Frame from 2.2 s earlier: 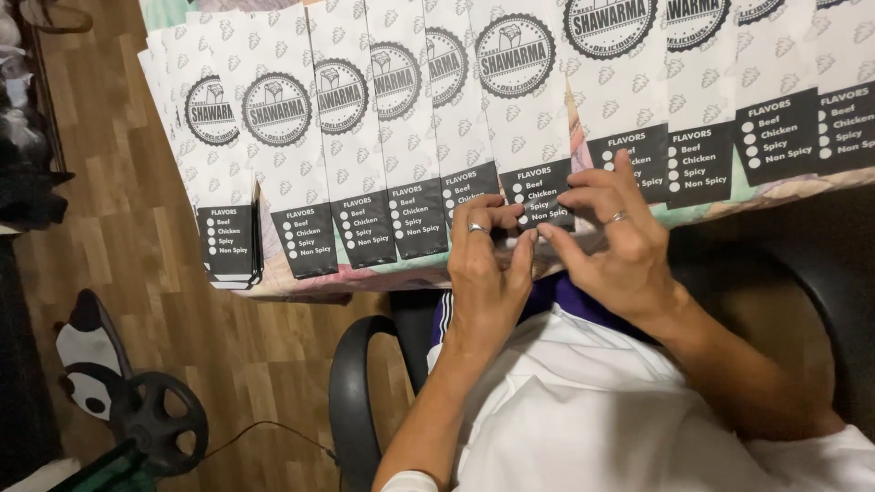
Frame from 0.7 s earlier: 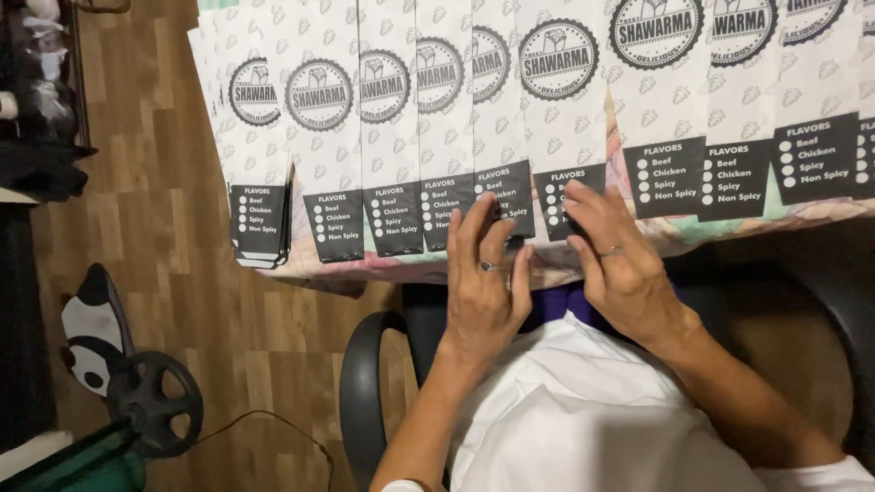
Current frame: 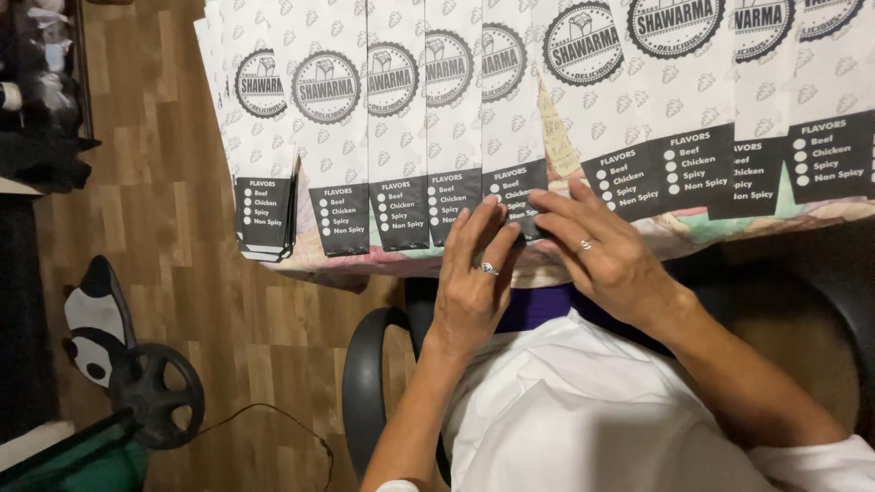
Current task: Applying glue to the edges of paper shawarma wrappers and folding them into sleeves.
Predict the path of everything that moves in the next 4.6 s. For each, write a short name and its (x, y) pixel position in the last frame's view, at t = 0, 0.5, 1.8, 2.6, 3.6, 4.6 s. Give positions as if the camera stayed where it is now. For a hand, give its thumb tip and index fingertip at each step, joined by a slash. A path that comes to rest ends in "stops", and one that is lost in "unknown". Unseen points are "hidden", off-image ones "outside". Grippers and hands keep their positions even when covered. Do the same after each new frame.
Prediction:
white and black shawarma wrapper: (511, 115) (517, 119) (513, 122) (516, 121) (550, 126) (526, 136)
white and black shawarma wrapper: (453, 120) (453, 120) (453, 120) (453, 120) (488, 119) (498, 122)
left hand: (518, 241)/(516, 224) (517, 241)/(519, 239) (521, 230)/(506, 217) (505, 230)/(499, 220) (539, 229)/(510, 191) (493, 247)/(492, 241)
right hand: (531, 243)/(529, 217) (551, 241)/(552, 235) (554, 220)/(547, 202) (554, 217)/(549, 198) (550, 236)/(548, 205) (523, 246)/(522, 240)

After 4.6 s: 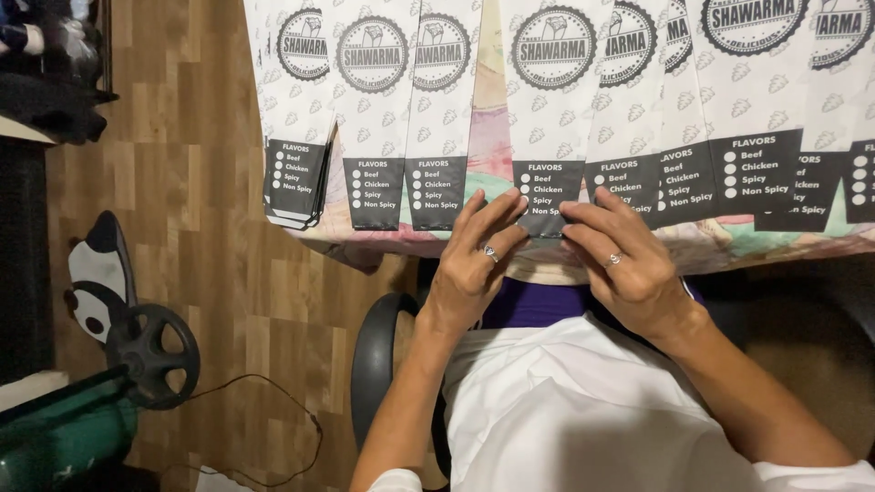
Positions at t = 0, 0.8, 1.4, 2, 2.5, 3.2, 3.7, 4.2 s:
white and black shawarma wrapper: (551, 105) (549, 107) (547, 106) (544, 107) (546, 108) (592, 106) stops
white and black shawarma wrapper: (442, 108) (442, 108) (442, 108) (442, 108) (440, 107) (517, 106) stops
left hand: (528, 234)/(529, 228) (529, 222)/(521, 228) (516, 217)/(516, 203) (514, 215)/(507, 200) (510, 196)/(460, 157) (507, 244)/(488, 194) (498, 235)/(500, 230) (495, 226)/(493, 230)
right hand: (560, 236)/(560, 229) (562, 222)/(575, 230) (568, 213)/(567, 204) (546, 212)/(562, 195) (552, 226)/(536, 196) (533, 247)/(534, 218) (530, 237)/(530, 226) (532, 226)/(541, 232)

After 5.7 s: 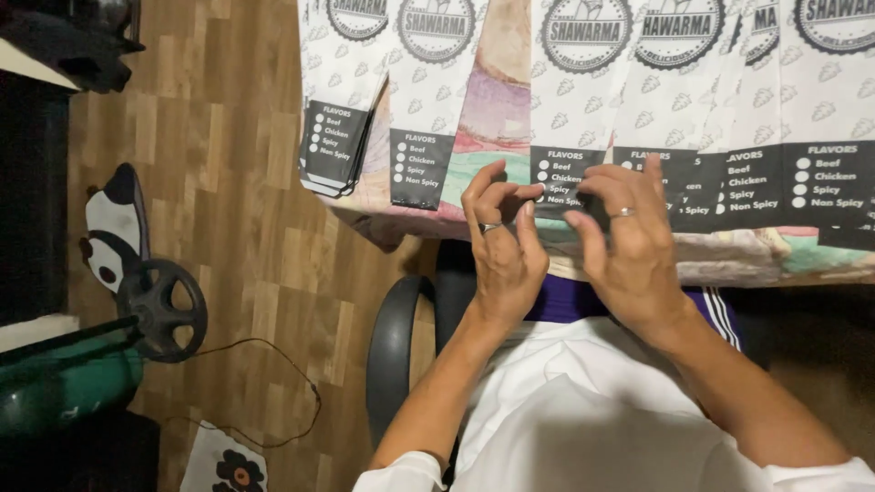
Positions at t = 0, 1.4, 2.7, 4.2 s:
white and black shawarma wrapper: (577, 89) (638, 96) stops
white and black shawarma wrapper: (428, 85) (562, 89) (554, 91) (563, 91)
left hand: (526, 201)/(518, 184) (501, 232)/(512, 190) (514, 208)/(510, 212) (540, 204)/(506, 181)
right hand: (566, 211)/(582, 188) (533, 237)/(533, 215) (555, 212)/(565, 217) (572, 211)/(567, 199)

